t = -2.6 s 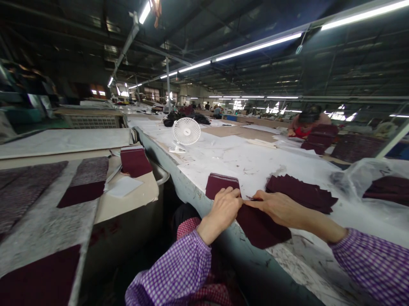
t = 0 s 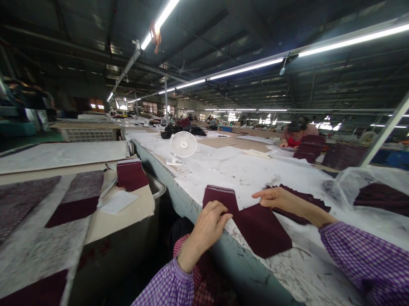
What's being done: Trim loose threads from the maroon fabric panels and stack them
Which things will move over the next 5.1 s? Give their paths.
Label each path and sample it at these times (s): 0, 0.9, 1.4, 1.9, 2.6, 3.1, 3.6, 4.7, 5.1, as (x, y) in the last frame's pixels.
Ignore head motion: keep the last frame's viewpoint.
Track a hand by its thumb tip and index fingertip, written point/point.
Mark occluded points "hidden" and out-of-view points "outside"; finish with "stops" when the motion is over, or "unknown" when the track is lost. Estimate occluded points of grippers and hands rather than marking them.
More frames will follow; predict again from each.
maroon fabric panel: (262, 229) hidden (261, 268) hidden (303, 214) (313, 199) stops
maroon fabric panel: (220, 197) (220, 197) (220, 197) (220, 197) (220, 197) (224, 198) (223, 184) (251, 234) (264, 218)
left hand: (231, 213)/(232, 211) (242, 214)/(244, 226) (244, 229)/(246, 243) (237, 218)/(238, 228) (223, 212)/(223, 212) (216, 200)/(219, 204) (230, 207)/(231, 209) (237, 202)/(232, 194) (215, 191)/(204, 176)
right hand: (259, 203)/(252, 199) (250, 213)/(245, 216) (257, 221)/(256, 229) (243, 217)/(244, 223) unknown

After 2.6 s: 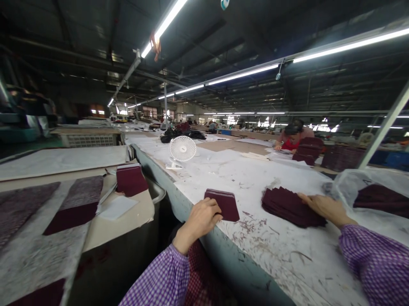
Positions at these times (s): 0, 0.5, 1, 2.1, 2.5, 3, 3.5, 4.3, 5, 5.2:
maroon fabric panel: (283, 218) (295, 202) stops
maroon fabric panel: (224, 205) (223, 203) (222, 189) (249, 239) (261, 222) (257, 223) (286, 224) (286, 211) (286, 204) (284, 205)
maroon fabric panel: hidden hidden hidden hidden hidden hidden hidden (225, 209) (236, 201) (219, 193)
left hand: (222, 216)/(222, 216) (215, 204)/(218, 208) (230, 211)/(230, 213) (235, 206)/(231, 199) (214, 195)/(203, 180) (214, 197)/(232, 190) (241, 208)/(252, 186) (218, 188)/(219, 195) (254, 216)/(260, 209) (238, 201)/(241, 198)

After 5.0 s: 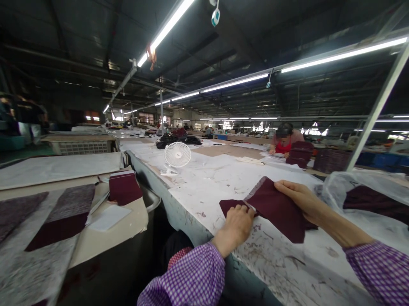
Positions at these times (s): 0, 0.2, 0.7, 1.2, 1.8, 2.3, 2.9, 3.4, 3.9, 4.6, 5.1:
maroon fabric panel: (276, 208) (275, 208) (269, 217) (247, 244) (249, 240) (248, 241) (249, 242) (245, 241) (238, 242) (232, 243) (229, 244)
maroon fabric panel: (230, 207) (213, 199) (208, 197) (213, 199) stops
left hand: (249, 221)/(254, 214) (233, 206)/(236, 202) (233, 193)/(233, 189) (236, 202)/(238, 211) (237, 216)/(241, 218) (237, 216)/(241, 219) (238, 218)/(242, 223) (231, 218)/(235, 222) (229, 221)/(229, 226) (219, 221)/(221, 227) (217, 222)/(220, 227)
right hand: (272, 186)/(275, 192) (269, 186)/(272, 193) (263, 192)/(266, 200) (249, 219)/(252, 222) (249, 211)/(246, 213) (246, 213)/(247, 218) (255, 217)/(246, 219) (249, 219)/(239, 219) (250, 220)/(233, 222) (247, 221)/(227, 223) (246, 220)/(224, 221)

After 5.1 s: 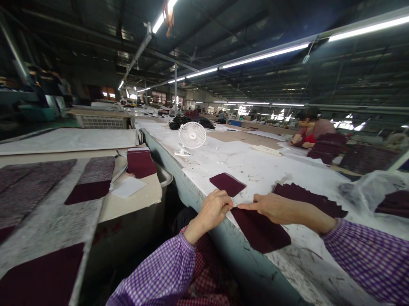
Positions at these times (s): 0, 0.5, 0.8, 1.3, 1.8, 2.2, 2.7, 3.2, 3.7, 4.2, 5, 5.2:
maroon fabric panel: (260, 229) (262, 229) (280, 218) (302, 199) (301, 201) (312, 200) stops
maroon fabric panel: (228, 184) (228, 184) (231, 183) (253, 216) (250, 224) (249, 217) (250, 215) (255, 215) (258, 216) (258, 217) stops
left hand: (231, 205)/(234, 210) (225, 195)/(229, 189) (228, 192)/(229, 191) (269, 231)/(265, 233) (254, 213)/(250, 205) (244, 199)/(245, 193) (248, 198)/(248, 193) (251, 197)/(247, 190) (250, 197)/(255, 196) (251, 197)/(255, 197) (251, 199)/(256, 201) (250, 199)/(256, 201)
right hand: (262, 207)/(238, 205) (255, 208)/(236, 200) (266, 198)/(263, 199) (300, 193)/(306, 186) (301, 194)/(307, 186) (275, 182)/(270, 179) (255, 201)/(248, 189) (255, 201)/(248, 192) (262, 196)/(258, 198) (262, 197)/(260, 200) unknown

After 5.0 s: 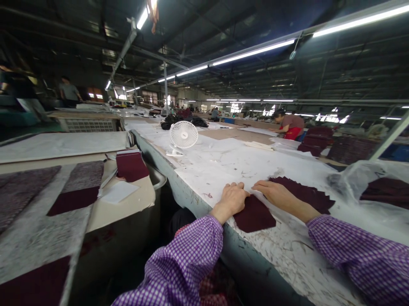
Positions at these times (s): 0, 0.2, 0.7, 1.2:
left hand: (244, 196)/(250, 198) (244, 196)/(250, 197) (230, 195)/(234, 197) (224, 193)/(228, 196)

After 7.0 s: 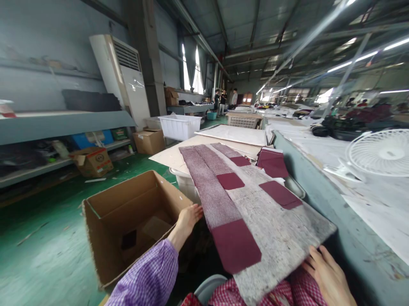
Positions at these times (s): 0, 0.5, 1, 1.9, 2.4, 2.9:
gray felt-covered board: (251, 207) (251, 205) (261, 223) (263, 209) stops
maroon panel with gray interfacing: (210, 190) (210, 190) (210, 190) (216, 200) (217, 199) (242, 197)
left hand: (198, 209)/(201, 207) (198, 185)/(201, 185) (205, 215)/(204, 213) (214, 196)/(219, 192) (207, 184)/(208, 185) (210, 222)/(213, 200)
right hand: (305, 247)/(316, 242) (304, 248)/(317, 242) (334, 256)/(332, 242) (223, 205)/(226, 202) (230, 208)/(232, 207) (237, 211)/(234, 207)

